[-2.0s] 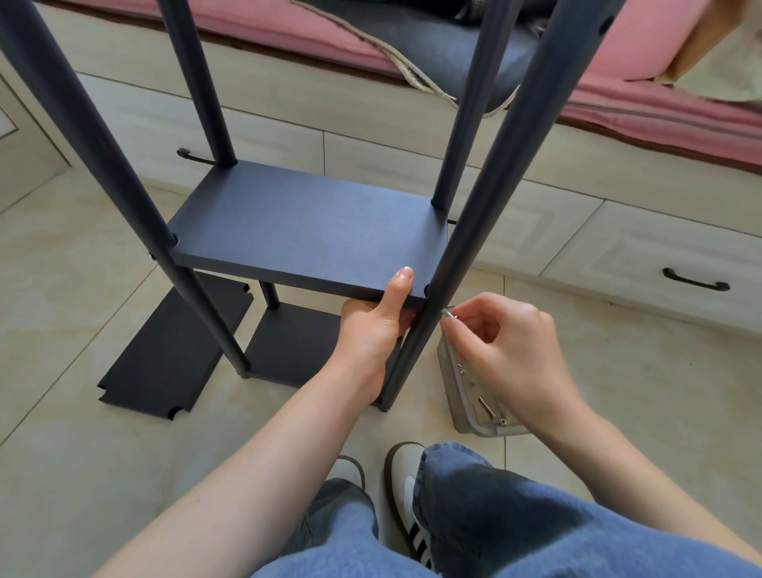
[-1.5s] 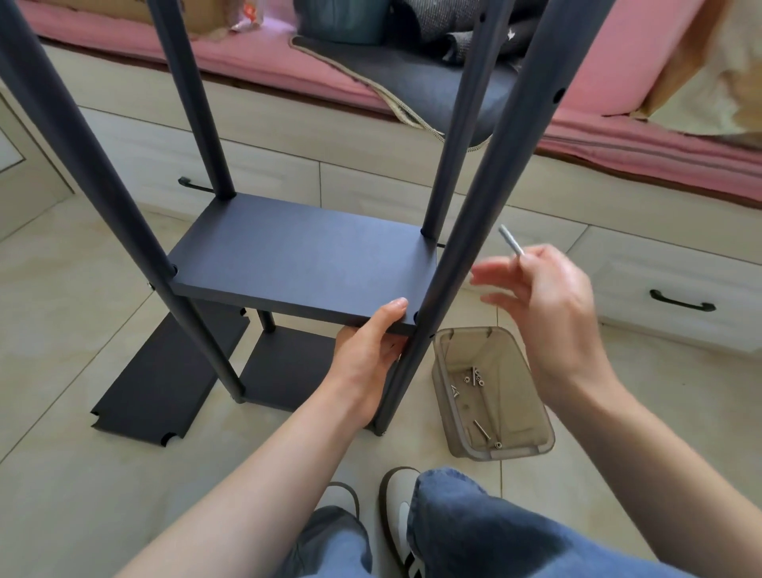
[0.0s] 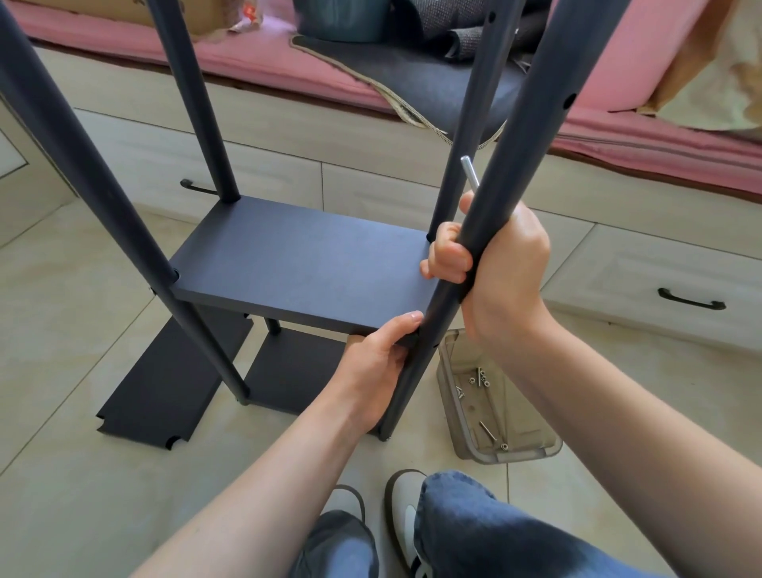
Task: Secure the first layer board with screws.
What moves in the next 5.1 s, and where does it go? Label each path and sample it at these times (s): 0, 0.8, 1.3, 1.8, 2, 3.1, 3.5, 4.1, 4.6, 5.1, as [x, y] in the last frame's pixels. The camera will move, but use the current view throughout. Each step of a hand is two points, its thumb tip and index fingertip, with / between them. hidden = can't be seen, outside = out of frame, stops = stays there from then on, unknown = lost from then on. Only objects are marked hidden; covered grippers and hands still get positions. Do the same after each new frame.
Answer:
silver screw: [470, 173] [467, 166] [464, 168] [460, 306] [448, 342] [439, 355] [438, 350] [433, 341] [428, 340] [435, 343]
left hand: [419, 313]/[439, 321] [401, 290]/[417, 289] [412, 309]/[433, 322] [414, 305]/[427, 314] [414, 312]/[406, 308] [406, 326]/[415, 329] stops
right hand: [477, 211]/[459, 197] [478, 209]/[466, 221] [477, 211]/[461, 220] [461, 313]/[447, 326] [445, 354]/[438, 363] [439, 368]/[432, 378] [436, 361]/[428, 370] [431, 342]/[421, 361] [429, 335]/[420, 363] [437, 328]/[429, 366]

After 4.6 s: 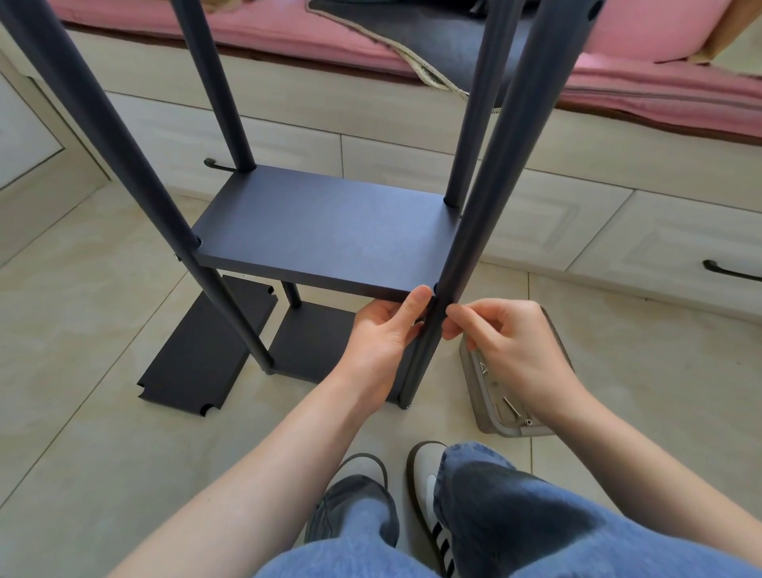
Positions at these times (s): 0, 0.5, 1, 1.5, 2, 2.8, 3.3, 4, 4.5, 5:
black metal shelf rack: [327, 231] [328, 230] [329, 231] [330, 232] [328, 231] [326, 215] [321, 194] [319, 199] [343, 211] [336, 205]
silver screw: [450, 307] [458, 311] [456, 308] [457, 307] [454, 307] [448, 291] [435, 264] hidden hidden hidden
left hand: [428, 289]/[434, 299] [427, 290]/[435, 299] [427, 290]/[435, 297] [428, 287]/[435, 296] [426, 288]/[440, 295] [421, 265]/[436, 278] [415, 238]/[429, 249] [411, 228]/[424, 244] [432, 244]/[442, 257] [416, 235]/[427, 252]
right hand: [451, 303]/[443, 331] [460, 295]/[451, 334] [459, 307]/[450, 333] [462, 305]/[452, 333] [458, 303]/[446, 327] [451, 291]/[440, 311] [437, 263]/[429, 291] [429, 245]/[433, 281] [448, 263]/[456, 266] [433, 256]/[436, 248]

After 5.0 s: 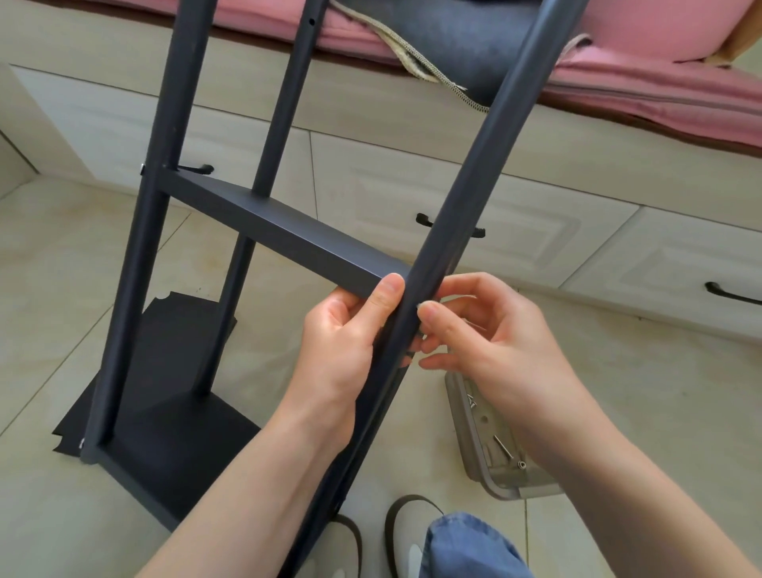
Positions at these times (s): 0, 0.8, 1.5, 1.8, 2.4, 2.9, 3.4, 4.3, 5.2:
black metal shelf rack: [289, 234] [243, 254] [242, 262] [243, 265] [242, 266] [241, 266] [237, 266] [253, 273] [232, 226]
silver screw: hidden [370, 342] [360, 325] [357, 331] [359, 330] [357, 330] [355, 329] hidden hidden
left hand: [398, 276]/[412, 294] [351, 296]/[362, 309] [351, 298]/[353, 305] [346, 300]/[349, 314] [343, 295]/[350, 303] [348, 305]/[347, 305] [345, 323]/[349, 310] [358, 377]/[324, 315] [233, 341]/[239, 291]
right hand: [421, 307]/[424, 293] [372, 344]/[361, 311] [376, 345]/[366, 308] [365, 345]/[364, 318] [371, 352]/[364, 316] [369, 350]/[365, 318] [360, 350]/[365, 316] [386, 324]/[354, 339] [319, 196]/[344, 206]

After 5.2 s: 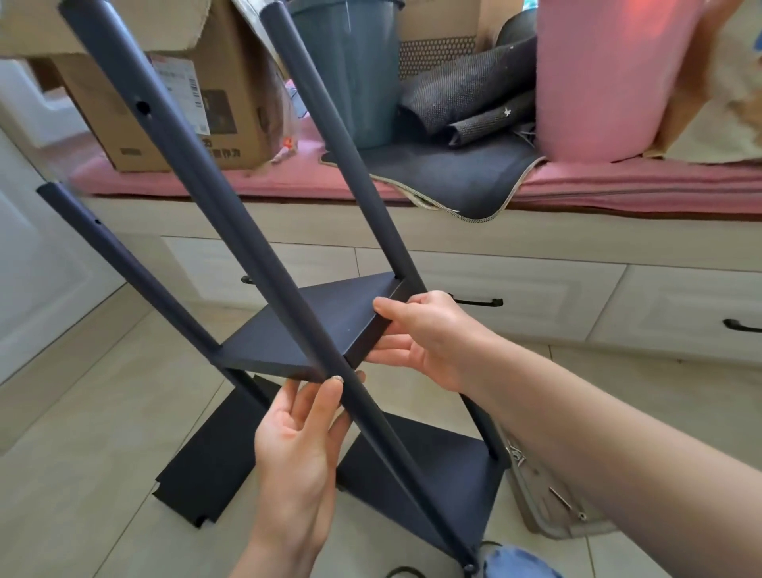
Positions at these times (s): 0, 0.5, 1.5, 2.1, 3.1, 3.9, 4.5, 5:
black metal shelf rack: [327, 328] [323, 332] [255, 403] [277, 416] [292, 427] [293, 432] [273, 444] [272, 428]
small silver nut: hidden hidden hidden hidden hidden hidden [487, 469] [317, 397]
left hand: [338, 385]/[333, 362] [341, 393]/[330, 338] [229, 408]/[225, 397] [246, 402]/[236, 389] [255, 399]/[253, 387] [253, 400]/[252, 390] [247, 426]/[238, 408] [250, 443]/[235, 418]
right hand: [371, 305]/[384, 305] [366, 310]/[384, 305] [315, 372]/[311, 368] [485, 354]/[475, 364] [531, 443]/[522, 447] [537, 447]/[532, 452] [488, 474]/[484, 471] [316, 399]/[317, 399]

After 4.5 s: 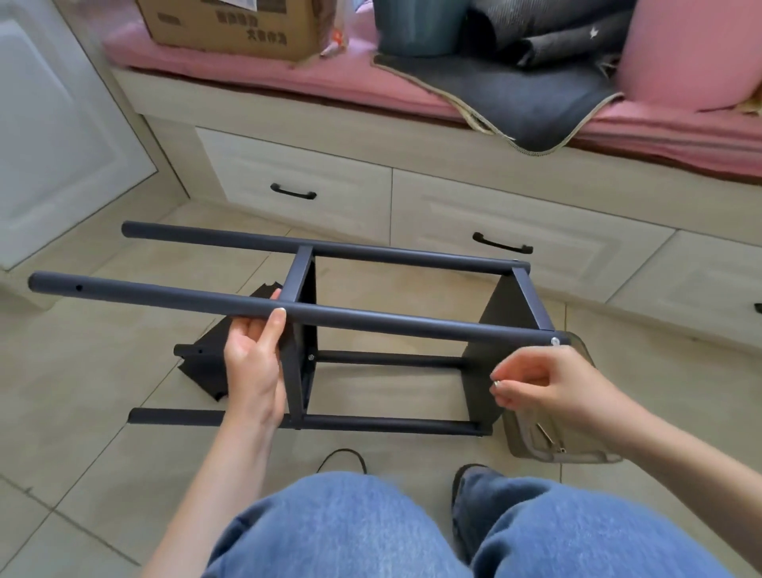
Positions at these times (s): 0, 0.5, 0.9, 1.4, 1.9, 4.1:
black metal shelf rack: [298, 334] [297, 320] [297, 300] [300, 289] [304, 285] hidden
small silver nut: [495, 385] [346, 296] [304, 319] hidden hidden hidden
left hand: [277, 312]/[269, 297] [277, 328]/[264, 306] [278, 329]/[264, 310] [280, 316]/[267, 306] [284, 312]/[273, 303] unknown
right hand: [495, 390]/[493, 386] [345, 298]/[345, 299] [306, 319]/[299, 321] [296, 318]/[298, 317] [295, 315]/[289, 324] [299, 316]/[299, 318]

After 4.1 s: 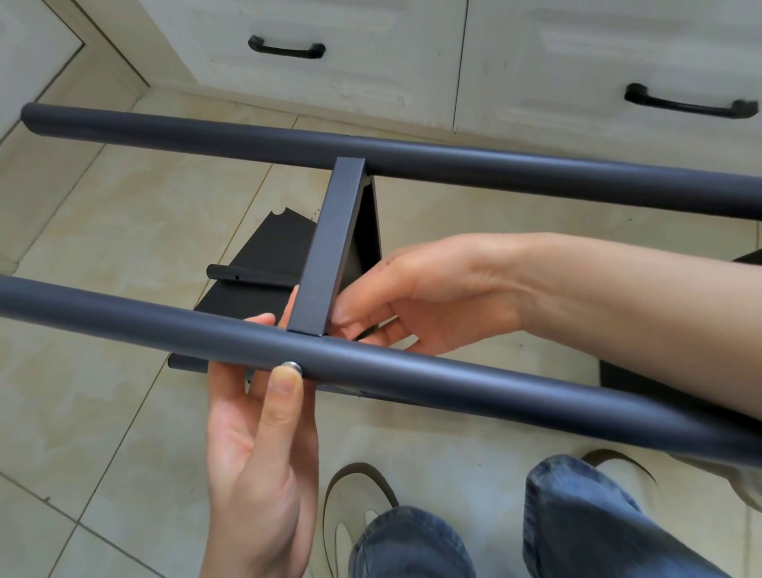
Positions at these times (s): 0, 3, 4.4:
right hand: [327, 321]/[327, 331] [332, 335]/[326, 345] [351, 292]/[324, 286]

